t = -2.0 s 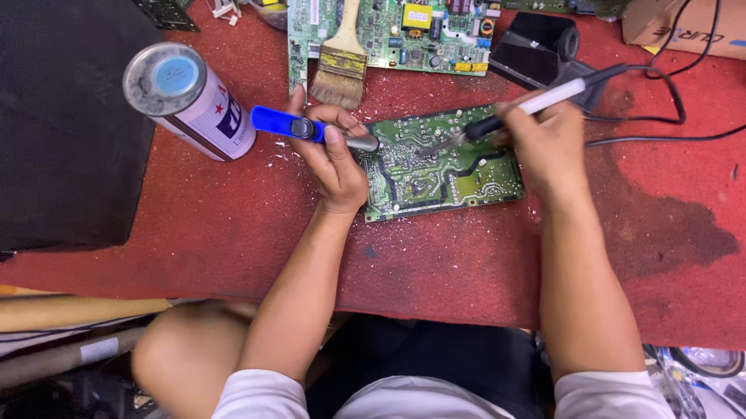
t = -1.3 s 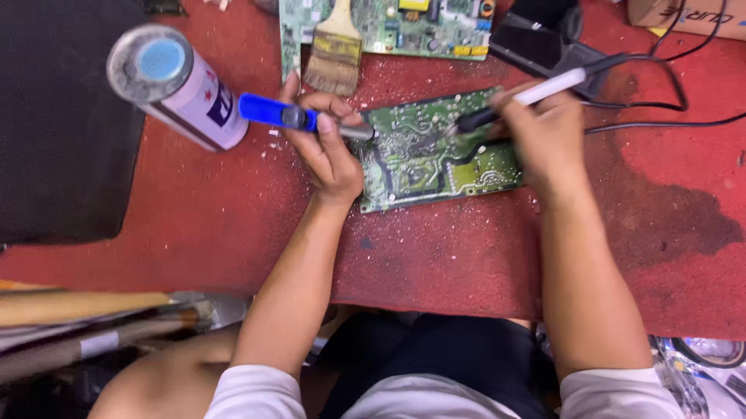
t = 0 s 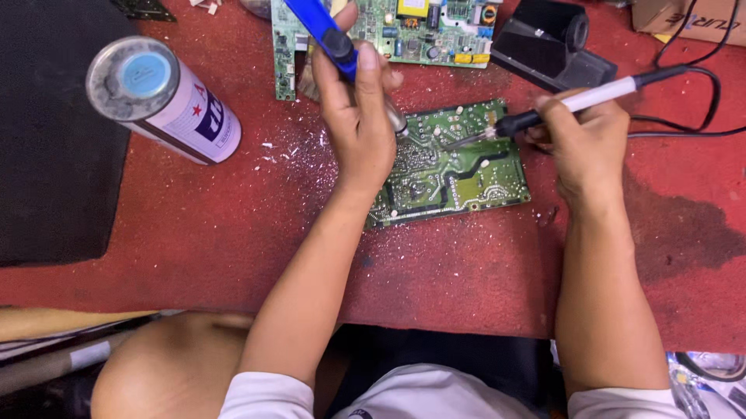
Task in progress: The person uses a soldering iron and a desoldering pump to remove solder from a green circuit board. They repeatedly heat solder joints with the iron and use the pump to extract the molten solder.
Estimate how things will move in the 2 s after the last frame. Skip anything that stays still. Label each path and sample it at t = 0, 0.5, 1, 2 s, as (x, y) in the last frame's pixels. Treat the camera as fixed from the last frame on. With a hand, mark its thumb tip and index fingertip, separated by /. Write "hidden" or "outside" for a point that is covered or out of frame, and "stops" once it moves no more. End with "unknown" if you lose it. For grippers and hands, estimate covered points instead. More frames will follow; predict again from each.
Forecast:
blue and silver desoldering pump: (345, 56) (334, 74) (327, 79) (344, 86)
white and black soldering iron: (559, 108) (553, 107) (523, 120) (684, 58)
left hand: (363, 53)/(347, 13) (350, 73)/(333, 33) (343, 77)/(331, 40) (360, 87)/(363, 61)
right hand: (541, 97)/(542, 106) (539, 95)/(542, 102) (504, 113)/(507, 121) (697, 39)/(689, 52)

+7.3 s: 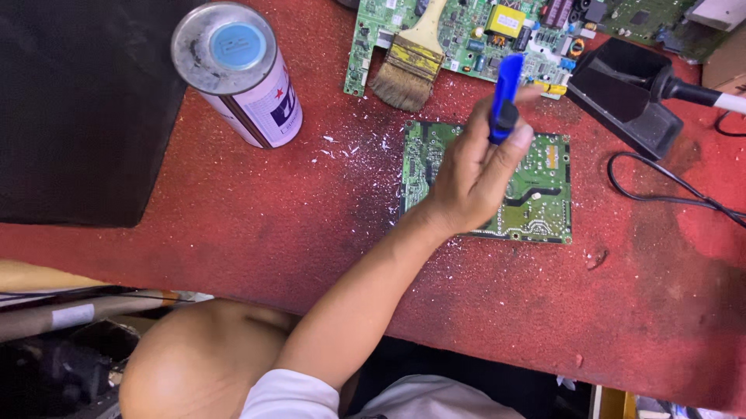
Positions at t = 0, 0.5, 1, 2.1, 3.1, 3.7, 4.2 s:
blue and silver desoldering pump: (502, 122) (463, 94) (344, 64) (368, 84) (371, 76) stops
white and black soldering iron: (713, 99) (707, 102) (708, 128) (601, 184) (650, 169) (622, 163) (680, 168)
left hand: (518, 135)/(531, 95) (474, 100)/(489, 67) (363, 60)/(353, 32) (382, 83)/(371, 56) (388, 74)/(380, 49) stops

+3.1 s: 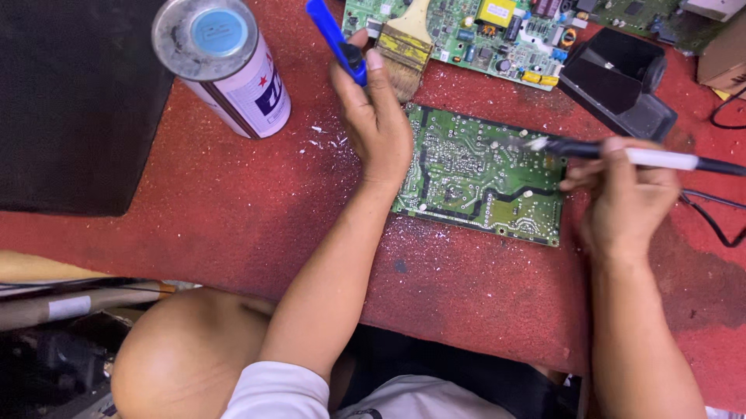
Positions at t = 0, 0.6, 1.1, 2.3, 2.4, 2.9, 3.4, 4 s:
blue and silver desoldering pump: (356, 65) (362, 59) (359, 64) (370, 66) (378, 65) (431, 74) (418, 70) (641, 127)
white and black soldering iron: (612, 152) (586, 147) (640, 150) (610, 165) (582, 170) (619, 166) (665, 169) (673, 202)
left hand: (371, 63)/(364, 38) (377, 59)/(370, 35) (376, 62)/(366, 34) (384, 64)/(375, 24) (393, 64)/(388, 27) (452, 82)/(454, 45) (437, 77)/(441, 42) (653, 178)/(668, 118)
right hand: (607, 141)/(608, 143) (606, 135)/(604, 137) (641, 141)/(639, 148) (601, 148)/(599, 154) (579, 153)/(580, 158) (602, 146)/(600, 152) (631, 144)/(628, 152) (587, 161)/(596, 158)

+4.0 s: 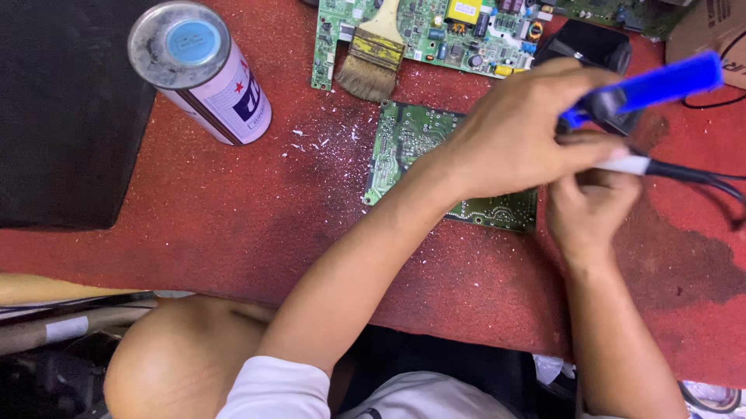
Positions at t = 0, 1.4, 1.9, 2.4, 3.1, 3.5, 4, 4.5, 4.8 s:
blue and silver desoldering pump: (600, 105) (513, 65) (414, 49) (462, 64) (451, 73) (353, 50) (338, 59) stops
white and black soldering iron: (606, 161) hidden (450, 77) (495, 111) (542, 146) (533, 150) (590, 144) (601, 145) (616, 140)
left hand: (616, 153)/(625, 93) (537, 70)/(532, 37) (447, 42)/(435, 27) (483, 62)/(468, 40) (521, 96)/(487, 18) (355, 42)/(363, 12) (334, 54)/(350, 29) (329, 52)/(344, 29) (324, 49)/(340, 25)

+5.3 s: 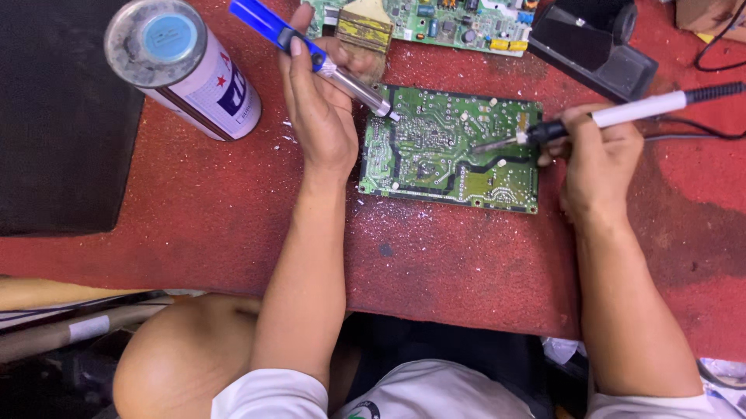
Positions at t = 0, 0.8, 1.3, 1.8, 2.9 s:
blue and silver desoldering pump: (312, 58) (307, 72) (311, 61) (379, 66) (393, 73)
green circuit board with solder joints and a black stripe: (451, 148) (446, 147) (423, 152) (423, 152) (438, 143)
left hand: (296, 47)/(307, 14) (294, 50)/(302, 29) (323, 52)/(298, 20) (399, 71)/(397, 37) (412, 77)/(409, 41)
right hand: (570, 114)/(566, 119) (575, 94)/(559, 97) (587, 104)/(579, 114) (568, 112)/(558, 116) (574, 112)/(569, 118)

